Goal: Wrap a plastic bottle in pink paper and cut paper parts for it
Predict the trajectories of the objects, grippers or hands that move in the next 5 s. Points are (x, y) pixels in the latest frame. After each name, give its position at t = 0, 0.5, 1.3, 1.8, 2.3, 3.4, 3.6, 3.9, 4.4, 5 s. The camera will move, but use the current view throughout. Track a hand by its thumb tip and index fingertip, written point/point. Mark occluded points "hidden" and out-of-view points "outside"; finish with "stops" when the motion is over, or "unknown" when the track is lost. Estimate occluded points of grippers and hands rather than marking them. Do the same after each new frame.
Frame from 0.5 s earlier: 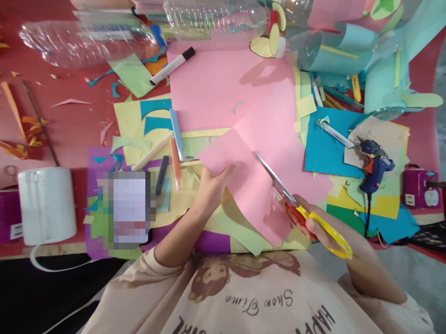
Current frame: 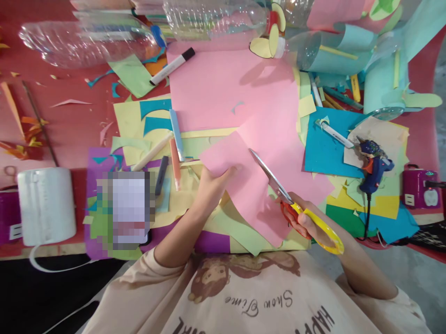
scissors with yellow and red handles: hidden (285, 197) hidden hidden (282, 193) (282, 191) (282, 191) (282, 191) (282, 190) (295, 179)
wide pink paper piece: (275, 162) (276, 163) (280, 167) (284, 170) (284, 170) (287, 172) (287, 172) (287, 172) (288, 173) (286, 170)
left hand: (240, 165)/(235, 159) (238, 166)/(234, 160) (240, 169)/(235, 163) (240, 169)/(235, 162) (238, 163)/(234, 160) (242, 168)/(240, 168) (242, 168)/(240, 171) (241, 167)/(238, 169) (240, 167)/(238, 167) (212, 156)/(204, 134)

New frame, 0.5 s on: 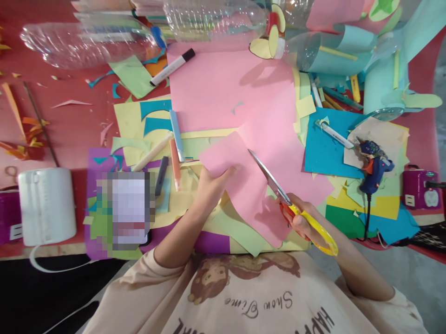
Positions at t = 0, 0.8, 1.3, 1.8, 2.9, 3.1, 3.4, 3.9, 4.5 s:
scissors with yellow and red handles: (284, 198) hidden hidden (281, 194) (282, 192) (282, 191) (281, 191) (281, 190) (295, 179)
wide pink paper piece: (275, 163) (279, 168) (284, 171) (284, 170) (286, 172) (287, 172) (287, 172) (288, 173) (286, 170)
left hand: (237, 166)/(233, 160) (240, 170)/(234, 163) (240, 169)/(234, 162) (237, 163)/(234, 161) (241, 168)/(239, 168) (242, 168)/(240, 171) (241, 167)/(238, 170) (240, 167)/(238, 167) (212, 156)/(203, 134)

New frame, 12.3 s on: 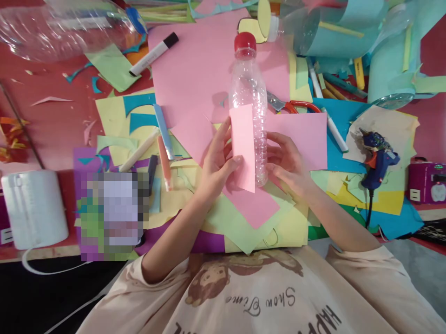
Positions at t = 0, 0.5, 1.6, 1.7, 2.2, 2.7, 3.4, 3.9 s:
wide pink paper piece: (279, 141) (279, 139) (278, 137) (278, 138) (270, 144) (268, 147) (266, 152) (261, 152)
clear plastic bottle with red cap: (248, 116) (247, 115) (246, 116) (246, 117) (243, 122) (243, 127) (244, 127) (240, 129)
left hand: (243, 157)/(232, 118) (249, 162)/(232, 115) (252, 169)/(232, 116) (253, 169)/(232, 117) (248, 173)/(231, 122) (242, 160)/(230, 121) (242, 159)/(229, 120) unknown
right hand: (265, 166)/(265, 136) (264, 171)/(263, 139) (261, 176)/(263, 134) (259, 177)/(261, 135) (258, 180)/(248, 152) (256, 189)/(254, 147) (253, 193)/(251, 151) (255, 186)/(250, 155)

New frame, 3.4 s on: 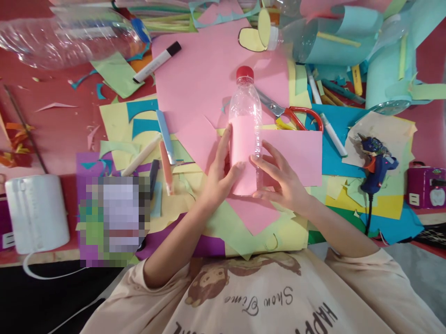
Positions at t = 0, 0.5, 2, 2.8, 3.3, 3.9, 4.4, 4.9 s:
wide pink paper piece: (266, 158) (261, 158) (249, 162) (245, 164) stops
clear plastic bottle with red cap: (245, 134) (241, 136) (235, 137) (232, 138) (231, 140) (230, 139) (229, 138) (228, 134)
right hand: (253, 198)/(252, 157) (256, 190)/(251, 161) (254, 192)/(251, 160) (257, 188)/(253, 157) (250, 204)/(247, 161) (255, 194)/(249, 160) (256, 193)/(248, 158) (260, 188)/(252, 158)

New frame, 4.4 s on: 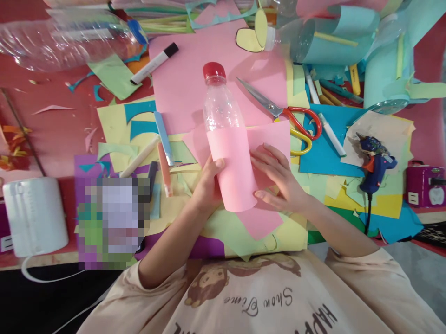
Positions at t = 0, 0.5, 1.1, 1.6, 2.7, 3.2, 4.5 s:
clear plastic bottle with red cap: (227, 139) (225, 135) (223, 135) (224, 139) (233, 145) (230, 144) (235, 132)
left hand: (223, 157)/(233, 148) (229, 166)/(228, 144) (226, 164)/(227, 146) (224, 160)/(226, 146) (233, 160)/(232, 148) (234, 158)/(229, 146) (230, 164)/(236, 146)
right hand: (254, 194)/(246, 159) (258, 189)/(250, 159) (255, 187)/(243, 166) (275, 156)/(275, 152) (269, 173)/(275, 183) (252, 193)/(245, 167) (256, 184)/(253, 156)

